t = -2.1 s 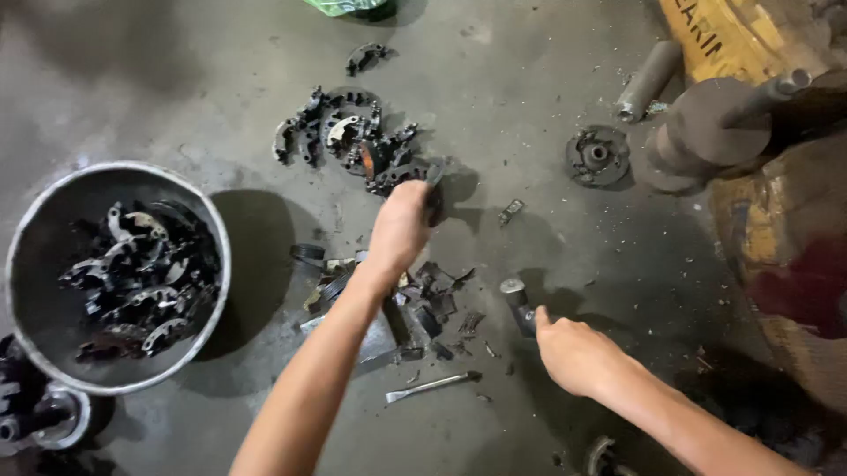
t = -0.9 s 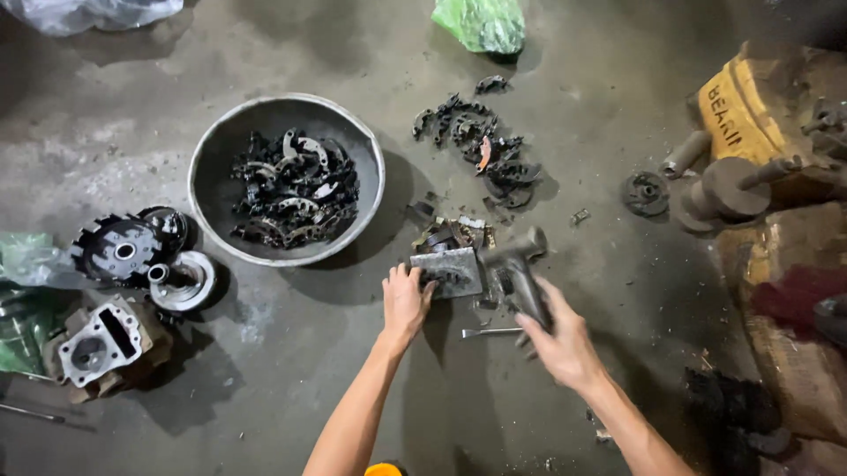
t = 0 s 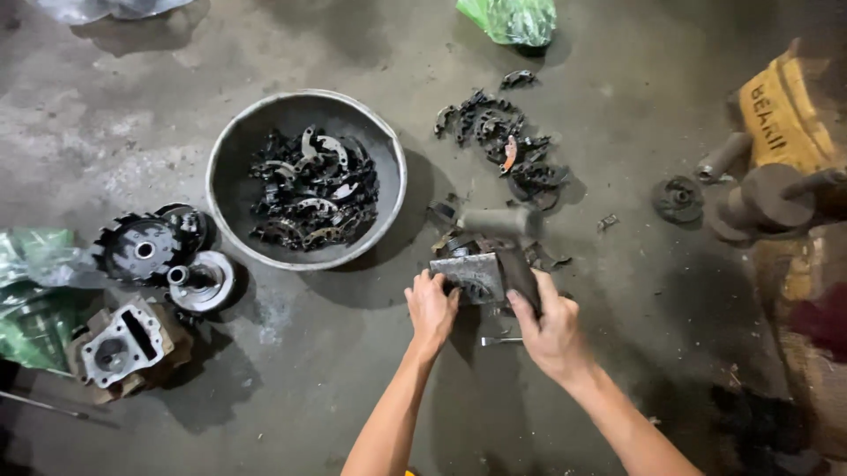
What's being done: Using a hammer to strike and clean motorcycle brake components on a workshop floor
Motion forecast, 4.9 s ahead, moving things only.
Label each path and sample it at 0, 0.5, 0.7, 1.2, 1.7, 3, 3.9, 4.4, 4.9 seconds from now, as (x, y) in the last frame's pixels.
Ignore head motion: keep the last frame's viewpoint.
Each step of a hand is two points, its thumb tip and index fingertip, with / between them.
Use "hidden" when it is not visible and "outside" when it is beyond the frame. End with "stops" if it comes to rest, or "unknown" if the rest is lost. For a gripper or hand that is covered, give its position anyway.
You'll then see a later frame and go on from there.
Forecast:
steel hammer: (517, 271) (535, 284) (516, 281) (539, 273) (544, 273) (505, 295) (618, 312) (607, 319) (606, 320)
rectangular metal block: (467, 279) (467, 279) (467, 279) (467, 279) (467, 279) (467, 279) (467, 279) (465, 281) (451, 285)
left hand: (459, 293)/(447, 287) (462, 291)/(447, 287) (458, 290)/(442, 286) (459, 290)/(443, 288) (459, 293)/(443, 292) (463, 311)/(456, 296) (463, 310)/(459, 291) (435, 317)/(431, 260) (431, 318)/(423, 300)
right hand: (515, 294)/(520, 276) (518, 299)/(525, 285) (513, 306)/(521, 292) (527, 300)/(531, 295) (536, 294)/(541, 284) (495, 322)/(506, 313) (609, 334)/(626, 325) (601, 345)/(616, 337) (602, 346)/(617, 335)

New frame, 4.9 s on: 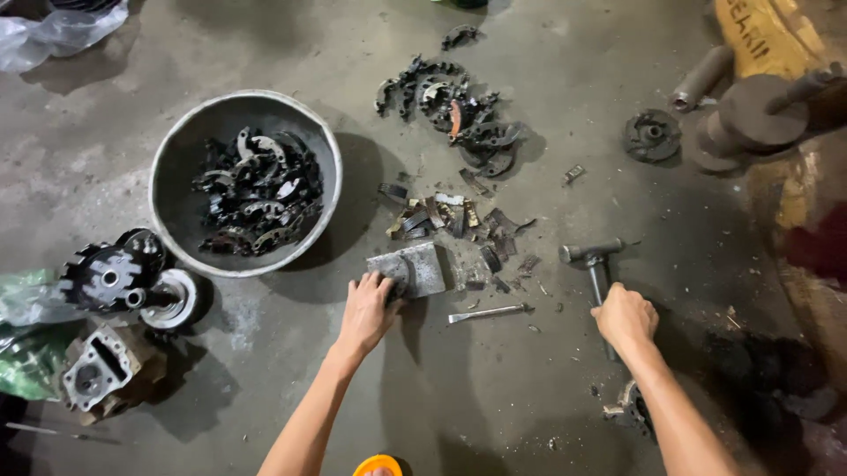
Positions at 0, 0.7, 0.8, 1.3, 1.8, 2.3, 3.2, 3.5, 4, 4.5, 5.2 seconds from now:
steel hammer: (601, 283) (601, 282) (600, 282) (601, 282) (604, 272) (571, 297) (523, 266) (564, 250) (517, 276) (533, 285) (525, 285)
flat steel chisel: (488, 312) (488, 312) (488, 312) (490, 315) (438, 228) (455, 235) (469, 242) (467, 239) (467, 248) (428, 222) (447, 225)
curved metal brake shoe: (401, 276) (453, 253) (451, 252) (448, 260) stops
left hand: (403, 306)/(393, 289) (465, 284)/(452, 270) (467, 283)/(466, 252) (500, 312)/(499, 309) (453, 236)/(452, 226) (455, 251)/(468, 242) (452, 269)/(473, 247) (448, 268)/(471, 249) (456, 266)/(473, 255) (441, 234)/(448, 225) (445, 241)/(442, 236)
right hand: (598, 311)/(615, 298) (595, 310)/(616, 292) (594, 309)/(616, 291) (598, 311)/(614, 297) (601, 295)/(609, 287) (553, 311)/(559, 273) (519, 273)/(522, 245) (542, 253)/(555, 225) (511, 284)/(518, 255) (521, 300)/(526, 260) (515, 302)/(519, 262)

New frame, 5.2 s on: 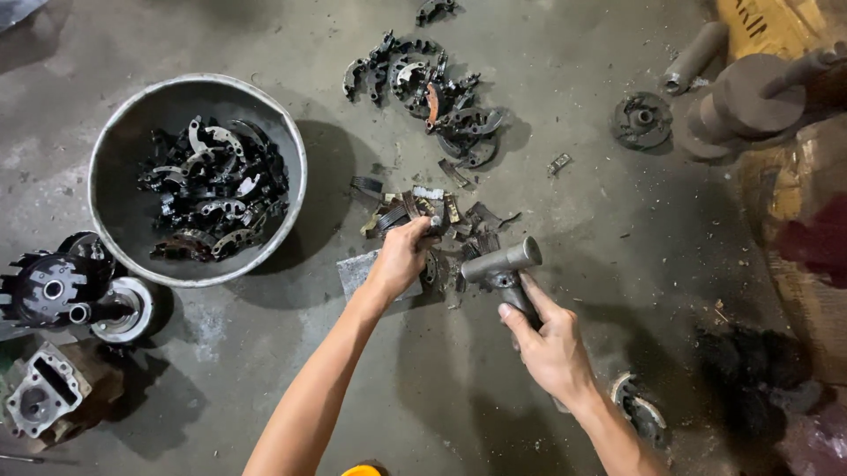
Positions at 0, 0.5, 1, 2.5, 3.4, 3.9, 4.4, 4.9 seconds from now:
steel hammer: (516, 296) (531, 266) (500, 246) (534, 268) (535, 293) (537, 276) (548, 279) (584, 282)
flat steel chisel: (431, 229) (437, 231) (436, 231) (451, 239) (444, 251) (457, 253) (443, 247) (457, 319)
left hand: (430, 244)/(427, 238) (428, 250)/(439, 239) (434, 252)/(442, 241) (442, 256)/(455, 246) (425, 277)/(443, 264) (445, 263)/(457, 260) (427, 273)/(452, 248) (442, 321)/(449, 315)
right hand: (505, 315)/(511, 271) (510, 267)/(513, 243) (490, 249)/(494, 244) (522, 269)/(520, 254) (525, 307)/(529, 273) (525, 286)/(537, 256) (535, 291)/(547, 260) (579, 300)/(591, 272)

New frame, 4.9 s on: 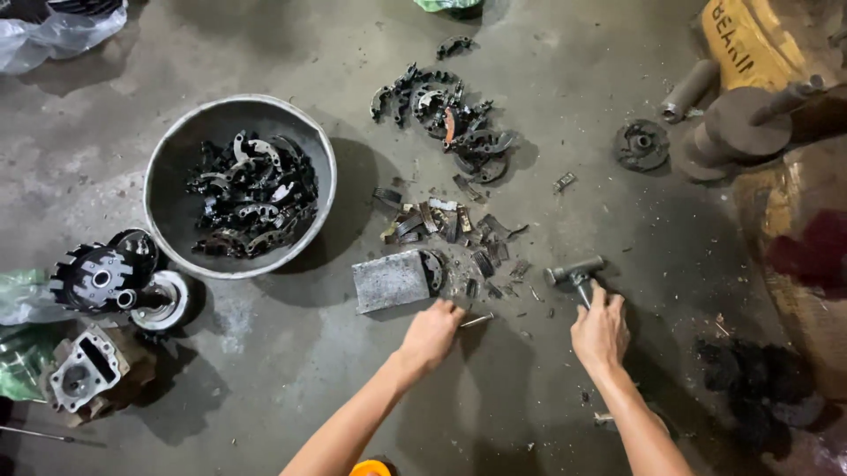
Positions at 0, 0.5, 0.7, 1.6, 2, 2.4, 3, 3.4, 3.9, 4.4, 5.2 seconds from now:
steel hammer: (586, 294) (587, 323) (589, 322) (588, 321) (584, 320) (585, 313) (550, 323) (538, 326) (536, 309) (530, 307) (507, 256)
flat steel chisel: (464, 324) (461, 334) (461, 334) (461, 334) (462, 326) (435, 258) (443, 268) (463, 277) (428, 250) (445, 243) (455, 244)
left hand: (450, 324)/(457, 319) (436, 288)/(433, 287) (443, 276)/(434, 278) (455, 278)/(456, 269) (466, 328)/(468, 321) (447, 269)/(440, 268) (449, 280)/(448, 272) (452, 294)/(469, 276) (430, 262)/(437, 249) (449, 256)/(449, 245) (458, 257)/(463, 249)
right hand: (582, 311)/(593, 285) (575, 317)/(592, 308) (575, 314)/(595, 301) (574, 313)/(595, 296) (571, 314)/(591, 298) (559, 309)/(571, 303) (532, 328)/(532, 314) (525, 333)/(526, 299) (525, 320)/(523, 292) (516, 321)/(517, 287) (499, 262)/(498, 261)

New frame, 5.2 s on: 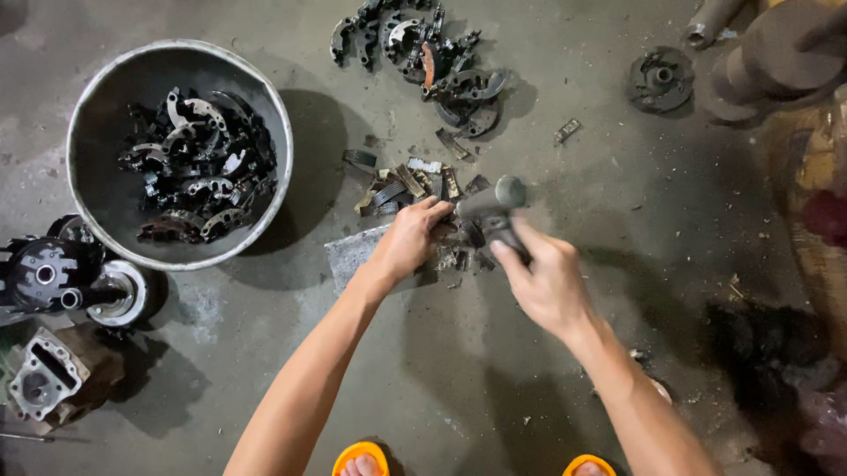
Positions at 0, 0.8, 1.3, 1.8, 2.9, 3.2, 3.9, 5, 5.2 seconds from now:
steel hammer: (503, 235) (501, 235) (499, 239) (520, 251) (553, 241) (591, 262) (594, 301) (597, 297) (598, 271)
flat steel chisel: (443, 214) (441, 216) (434, 217) (428, 209) (436, 269) (446, 300) stops
curved metal brake shoe: (417, 270) (417, 270) (417, 270) (417, 270) (417, 270) (409, 259) (438, 265) (203, 203) (207, 198)
left hand: (447, 228)/(453, 218) (431, 243)/(449, 217) (422, 249)/(442, 223) (430, 229)/(430, 216) (444, 272)/(447, 264) (429, 263)/(442, 245) (431, 278)/(441, 250) (194, 213)/(158, 187) (313, 194)/(302, 164)
right hand: (494, 243)/(492, 242) (488, 237)/(497, 229) (488, 248)/(496, 215) (508, 254)/(504, 237) (538, 253)/(551, 215) (581, 274)/(601, 250) (583, 296)/(605, 281) (587, 291)/(605, 283) (584, 266)/(606, 266)

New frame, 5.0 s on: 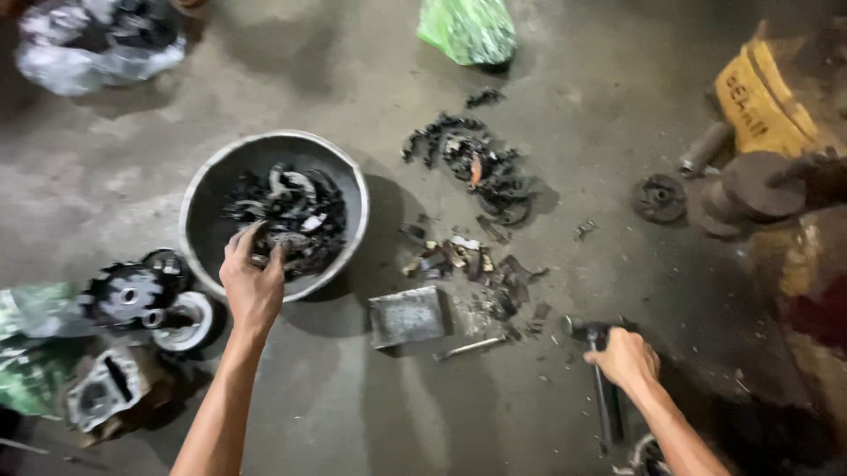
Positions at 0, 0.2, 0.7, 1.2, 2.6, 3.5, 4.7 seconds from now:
steel hammer: (602, 365) (602, 340) (598, 336) (598, 332) (603, 344) (477, 313) (506, 318)
rectangular metal block: (406, 317) (406, 317) (406, 317) (414, 311) (443, 303) stops
curved metal brake shoe: hidden hidden (498, 183) (498, 183) (426, 273) (437, 309) (455, 308)
left hand: (284, 247)/(263, 224) (374, 244)/(371, 219) (470, 221)/(461, 183) (390, 351)/(390, 290) (421, 289)/(419, 275) (447, 315)/(434, 310) (451, 315)/(435, 314)
right hand: (592, 359)/(608, 352) (590, 333)/(609, 335) (585, 337)/(607, 330) (586, 332)/(606, 329) (585, 340)/(609, 319) (475, 332)/(490, 325) (490, 326)/(504, 300)

